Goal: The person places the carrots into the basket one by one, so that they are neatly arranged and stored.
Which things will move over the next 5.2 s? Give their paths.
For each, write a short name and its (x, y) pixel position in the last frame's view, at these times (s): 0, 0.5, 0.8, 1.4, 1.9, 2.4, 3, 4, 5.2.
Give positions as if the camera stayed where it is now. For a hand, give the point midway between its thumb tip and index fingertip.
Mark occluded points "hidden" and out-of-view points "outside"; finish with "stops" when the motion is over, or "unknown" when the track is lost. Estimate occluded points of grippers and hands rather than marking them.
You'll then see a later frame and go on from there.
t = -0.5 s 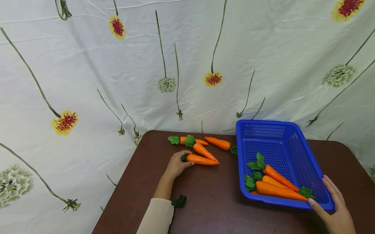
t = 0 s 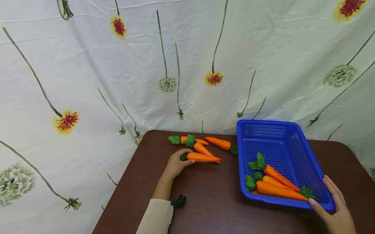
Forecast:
orange toy carrot with green leaves: (201, 158) (202, 152) (205, 148) (214, 145) (231, 153) (257, 167) (280, 180) (281, 177) (281, 177)
left hand: (186, 155) (187, 150) (189, 146) (198, 144) (213, 150) (237, 164) (260, 174) (263, 169) (227, 147)

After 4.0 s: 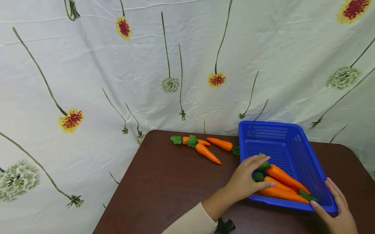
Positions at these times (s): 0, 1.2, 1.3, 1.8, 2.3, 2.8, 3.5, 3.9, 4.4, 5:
orange toy carrot with green leaves: (207, 153) (207, 153) (207, 153) (207, 153) (207, 153) (206, 152) (208, 153) (208, 153) (209, 148) (214, 142)
left hand: (265, 170) (229, 148) (226, 146) (210, 143) (199, 143) (196, 147) (195, 150) (195, 150) (196, 148) (199, 143)

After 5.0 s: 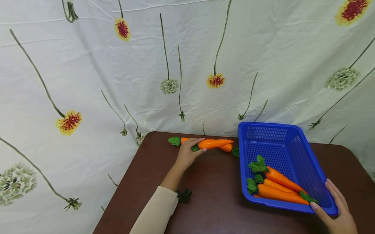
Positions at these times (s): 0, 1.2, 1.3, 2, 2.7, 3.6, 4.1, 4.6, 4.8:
orange toy carrot with green leaves: (213, 144) (241, 152) (244, 153) (271, 179) (283, 186) stops
left hand: (199, 144) (224, 152) (227, 154) (252, 177) (265, 183) (264, 178) (260, 171) (245, 158) (239, 154)

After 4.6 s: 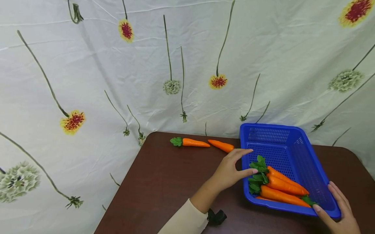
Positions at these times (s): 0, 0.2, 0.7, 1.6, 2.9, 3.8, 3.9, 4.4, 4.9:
orange toy carrot with green leaves: (195, 143) (195, 143) (195, 143) (195, 143) (191, 149) (191, 143) (191, 141) (192, 138) (199, 135)
left hand: (248, 159) (241, 155) (222, 144) (187, 135) (180, 141) (177, 143) (177, 142) (178, 139) (185, 136)

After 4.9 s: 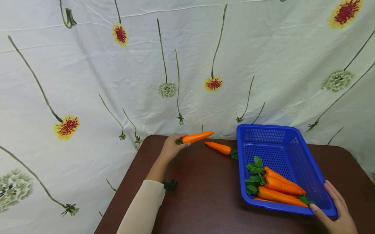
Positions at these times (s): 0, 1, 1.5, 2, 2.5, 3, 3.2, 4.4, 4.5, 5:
orange toy carrot with green leaves: (196, 137) (232, 145) (251, 158) (272, 175) (284, 188) (282, 196) stops
left hand: (182, 139) (215, 146) (233, 159) (252, 174) (264, 186) (267, 183) (263, 179) (238, 155) (235, 152) (221, 143)

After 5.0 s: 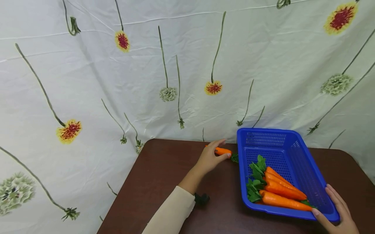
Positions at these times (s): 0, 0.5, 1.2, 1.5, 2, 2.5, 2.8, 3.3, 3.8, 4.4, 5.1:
orange toy carrot with green leaves: (221, 151) (221, 151) (220, 151) (219, 152) (219, 153) (218, 150) (219, 148) (218, 142) (220, 136) (245, 149) (273, 177)
left hand: (221, 146) (211, 145) (209, 148) (207, 151) (206, 153) (205, 151) (206, 149) (204, 143) (207, 138) (230, 149) (257, 175)

